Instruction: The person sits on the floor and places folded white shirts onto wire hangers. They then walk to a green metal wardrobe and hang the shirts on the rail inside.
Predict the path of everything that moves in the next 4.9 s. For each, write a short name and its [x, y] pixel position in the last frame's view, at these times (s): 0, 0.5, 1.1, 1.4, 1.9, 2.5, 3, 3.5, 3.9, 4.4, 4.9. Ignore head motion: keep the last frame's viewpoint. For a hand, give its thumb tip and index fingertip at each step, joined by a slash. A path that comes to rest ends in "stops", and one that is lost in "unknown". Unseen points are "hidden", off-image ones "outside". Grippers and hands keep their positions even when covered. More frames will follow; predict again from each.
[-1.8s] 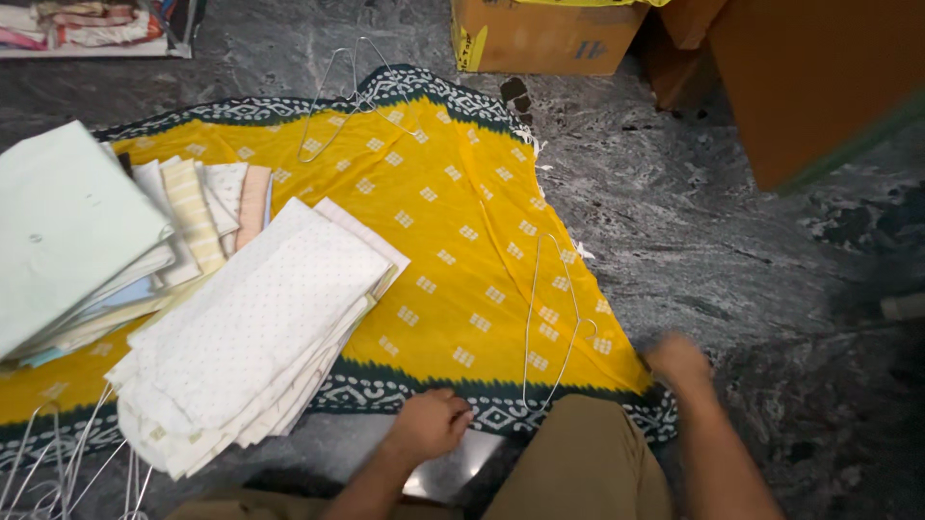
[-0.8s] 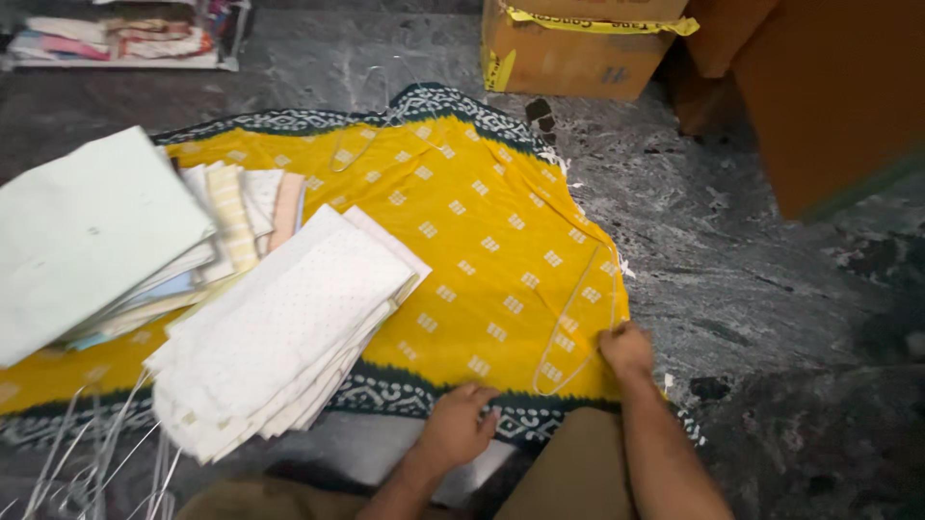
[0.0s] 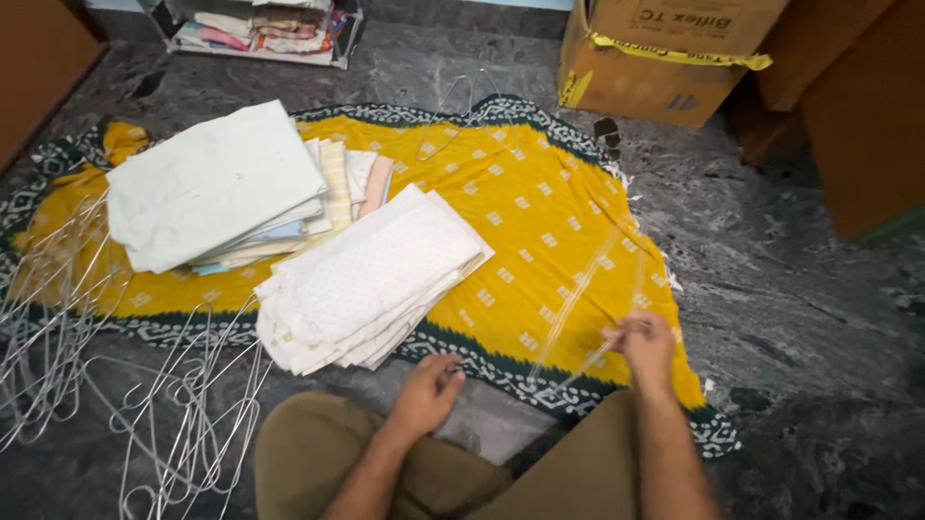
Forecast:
silver wire hanger: [596, 312] [363, 419] [357, 469] stops
folded white dotted shirt: [370, 272] [370, 272] [370, 272] [364, 283] [348, 293] [379, 257] [490, 243] [576, 293] [566, 313] [559, 315] [558, 307]
left hand: [460, 377]/[458, 361] [328, 400]/[341, 387] [351, 360]/[336, 339] [402, 307]/[401, 286] [407, 247]/[394, 232] [401, 195]/[370, 149] [453, 190]/[448, 130] [501, 272]/[506, 255] [493, 299]/[498, 285] [494, 301]/[480, 302] [493, 293]/[484, 296]
right hand: [631, 319]/[628, 317] [397, 446]/[397, 446] [446, 397]/[443, 402] [468, 271]/[485, 265] [434, 262]/[432, 255] [350, 346]/[343, 325] [499, 282]/[515, 255] [598, 303]/[612, 281] [597, 330]/[610, 307] [676, 323]/[696, 309] [625, 276]/[632, 268]

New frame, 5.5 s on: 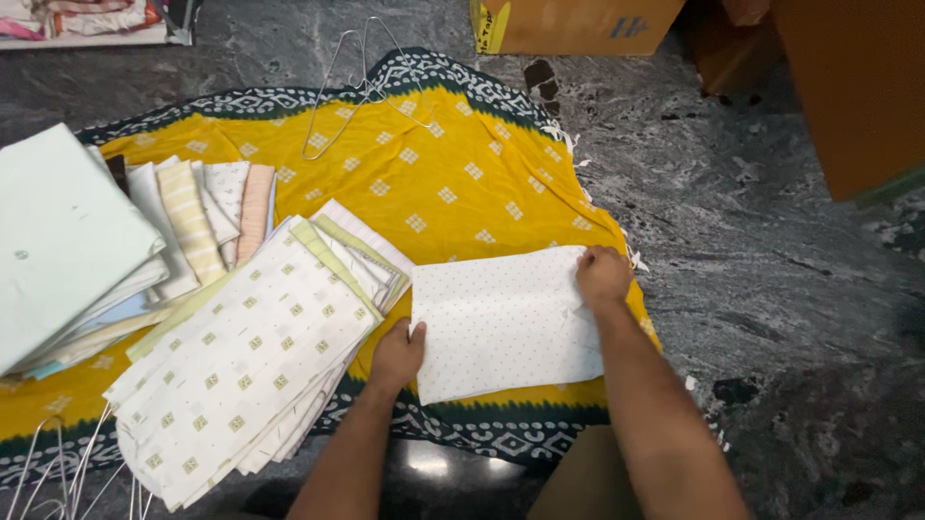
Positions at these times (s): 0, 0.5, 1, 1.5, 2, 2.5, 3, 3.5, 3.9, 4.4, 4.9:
folded white dotted shirt: [506, 322] [506, 319] [495, 314] [498, 328] [524, 342] [556, 343] [522, 354] [455, 352] [442, 347] [445, 333] [441, 328]
yellow cloth with dark green patterned border: [426, 246] [426, 246] [426, 246] [426, 246] [426, 246] [426, 246] [426, 246] [426, 246] [426, 246] [417, 229] [419, 227]
left hand: [422, 325]/[416, 328] [418, 281]/[405, 283] [413, 297]/[405, 301] [414, 305]/[407, 309] [469, 303]/[471, 293] [461, 277]/[478, 277] [376, 359]/[449, 336] [353, 351]/[355, 319] [369, 340]/[362, 321] [374, 339]/[372, 331] [372, 338]/[372, 329]
right hand: [582, 258]/[589, 257] [505, 351]/[518, 290] [565, 308]/[581, 304] [571, 325]/[584, 322] [521, 340]/[531, 319] [562, 310]/[572, 290] [604, 299]/[585, 234] [558, 298]/[547, 280] [528, 303]/[527, 309] [572, 271]/[590, 270] [576, 319]/[584, 287]

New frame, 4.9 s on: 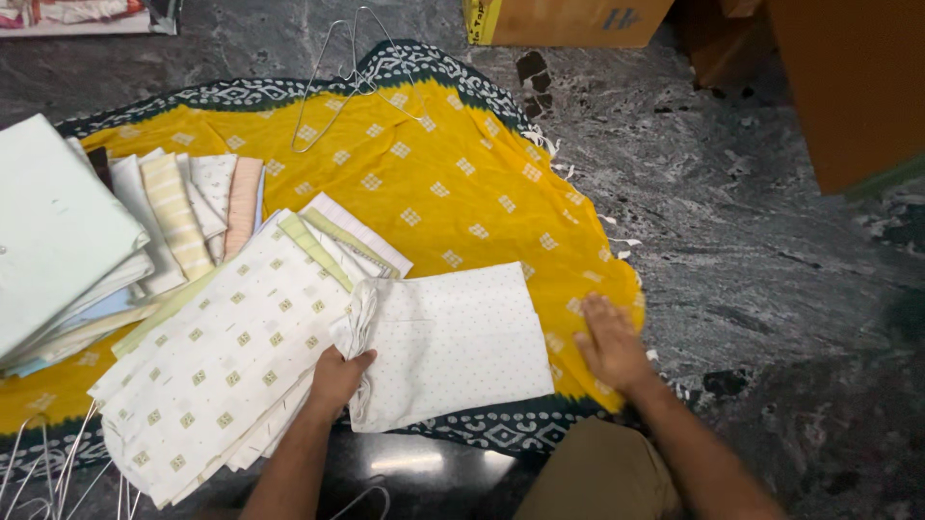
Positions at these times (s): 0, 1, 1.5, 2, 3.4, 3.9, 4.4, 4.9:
silver wire hanger: [366, 503] [366, 503] [366, 503] [366, 503] outside [420, 414] [400, 414] [365, 427]
folded white dotted shirt: [445, 347] [493, 327] [487, 332] [481, 336] [471, 394] stops
yellow cloth with dark green patterned border: [422, 243] [394, 266] stops
left hand: [371, 355]/[370, 346] [411, 339]/[401, 317] [412, 381]/[396, 391] [404, 391]/[390, 387] outside outside/[397, 492] [417, 455]/[401, 401] [366, 420]/[371, 401]
right hand: [580, 335]/[586, 302] [579, 306]/[585, 311] [576, 337]/[590, 340] [558, 343]/[582, 324] outside [469, 435]/[458, 445] [419, 418]/[410, 421] [430, 415]/[442, 385]

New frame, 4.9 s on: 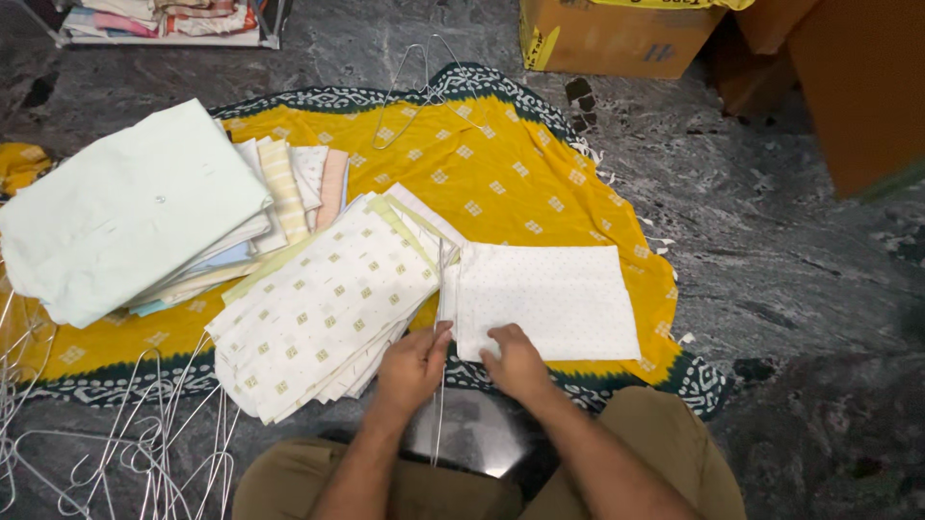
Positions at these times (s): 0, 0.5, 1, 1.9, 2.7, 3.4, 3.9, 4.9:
silver wire hanger: [441, 344] [437, 318] [439, 301] [440, 317] [443, 317] [442, 313] [446, 315] [455, 314]
left hand: [445, 335]/[448, 323] [446, 327]/[449, 317] [442, 320]/[449, 316] [444, 316]/[454, 317] [448, 319]/[456, 320] [445, 314]/[456, 317] [449, 315]/[460, 316] [460, 323]/[466, 316]
right hand: [482, 355]/[492, 332] [488, 339]/[491, 328] [495, 334]/[515, 312] [562, 318]/[567, 303] [476, 319]/[497, 304] [555, 304]/[555, 296] [514, 324]/[533, 290] [580, 299]/[582, 297]

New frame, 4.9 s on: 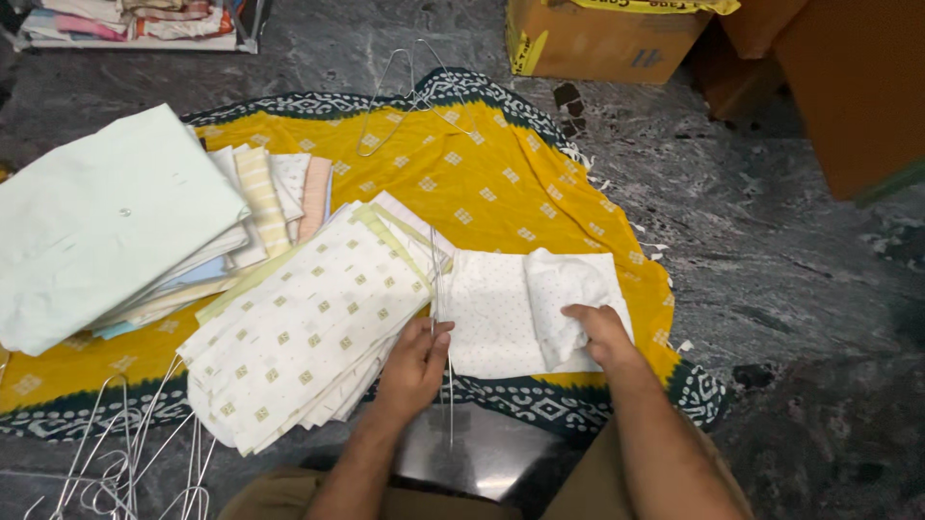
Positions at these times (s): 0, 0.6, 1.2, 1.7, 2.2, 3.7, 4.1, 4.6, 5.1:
silver wire hanger: [439, 326] [493, 308] [518, 304] [517, 312] [518, 318] [508, 320] [512, 312] [510, 320] [500, 330]
left hand: [445, 336]/[451, 328] [518, 313]/[517, 309] [538, 311]/[542, 306] [547, 320]/[553, 300] [549, 334]/[542, 300] [554, 322]/[514, 288] [545, 310]/[481, 284] [523, 300]/[471, 286] [487, 302]/[467, 281]
right hand: [566, 310]/[567, 308] [555, 311]/[553, 305] [539, 309]/[546, 309] [534, 322]/[529, 306] [546, 327]/[526, 301] [547, 297]/[541, 310] [545, 298]/[534, 308] [541, 301]/[529, 306] [538, 307]/[531, 325]

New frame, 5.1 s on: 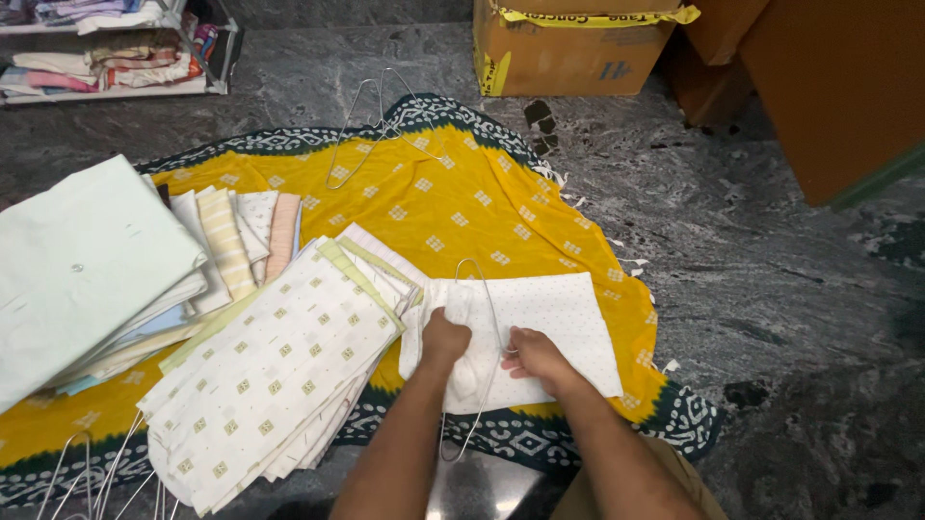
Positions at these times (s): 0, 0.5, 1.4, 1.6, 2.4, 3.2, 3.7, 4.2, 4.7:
silver wire hanger: [474, 355] [474, 349] [494, 331] [516, 321] [526, 331] [552, 330] [604, 333] [625, 316] [609, 310]
left hand: [461, 326]/[441, 305] [483, 340]/[470, 321] [506, 345]/[497, 309] [492, 336]/[487, 301] [522, 351]/[514, 311] [458, 337]/[445, 318] [451, 340]/[439, 320] [450, 338]/[439, 319] [441, 353]/[410, 324]
right hand: [513, 329]/[506, 348] [511, 329]/[507, 346] [535, 332]/[528, 337] [551, 310]/[544, 322] [563, 318]/[563, 332] [578, 316]/[574, 316] [620, 320]/[620, 319] [650, 297]/[646, 294] [642, 280]/[635, 271]

